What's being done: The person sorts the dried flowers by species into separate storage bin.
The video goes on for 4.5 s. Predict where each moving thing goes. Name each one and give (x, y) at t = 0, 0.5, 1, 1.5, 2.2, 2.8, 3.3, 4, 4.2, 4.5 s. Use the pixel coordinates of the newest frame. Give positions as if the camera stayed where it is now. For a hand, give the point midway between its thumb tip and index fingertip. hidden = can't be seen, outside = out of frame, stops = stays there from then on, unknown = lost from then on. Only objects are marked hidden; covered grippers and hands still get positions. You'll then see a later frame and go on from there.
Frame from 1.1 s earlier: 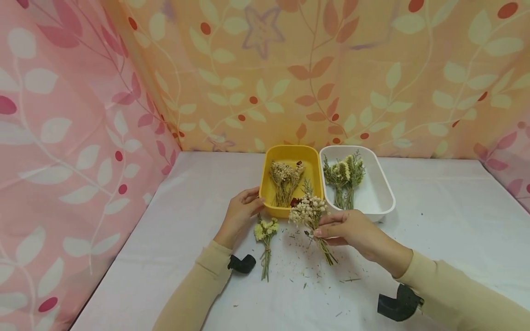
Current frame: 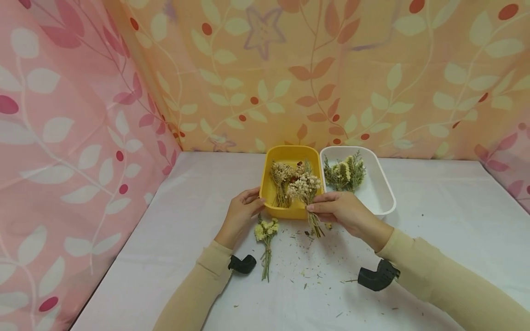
cream dried flower bunch with a red bloom: (307, 197) (303, 185) (295, 177) (292, 176) (291, 177) (290, 178) (292, 179) (301, 185) stops
right hand: (308, 206) (302, 193) (295, 181) (290, 179) (287, 182) (286, 183) (287, 186) (284, 207) (284, 215) (283, 227)

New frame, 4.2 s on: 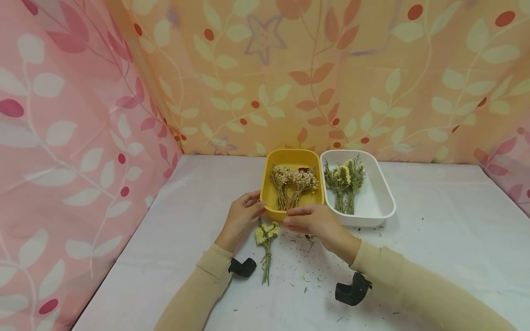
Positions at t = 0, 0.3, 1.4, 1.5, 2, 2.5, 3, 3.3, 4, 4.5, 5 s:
yellow dried flower bunch: (267, 246) (267, 246) (267, 246) (267, 246) (265, 247) (264, 247) (264, 245) (271, 247) (298, 255) (320, 241) (342, 210)
right hand: (284, 218) (283, 230) (269, 254) (268, 255) (262, 260) (263, 259) (264, 259) (272, 260) (301, 269) (323, 258) (345, 225)

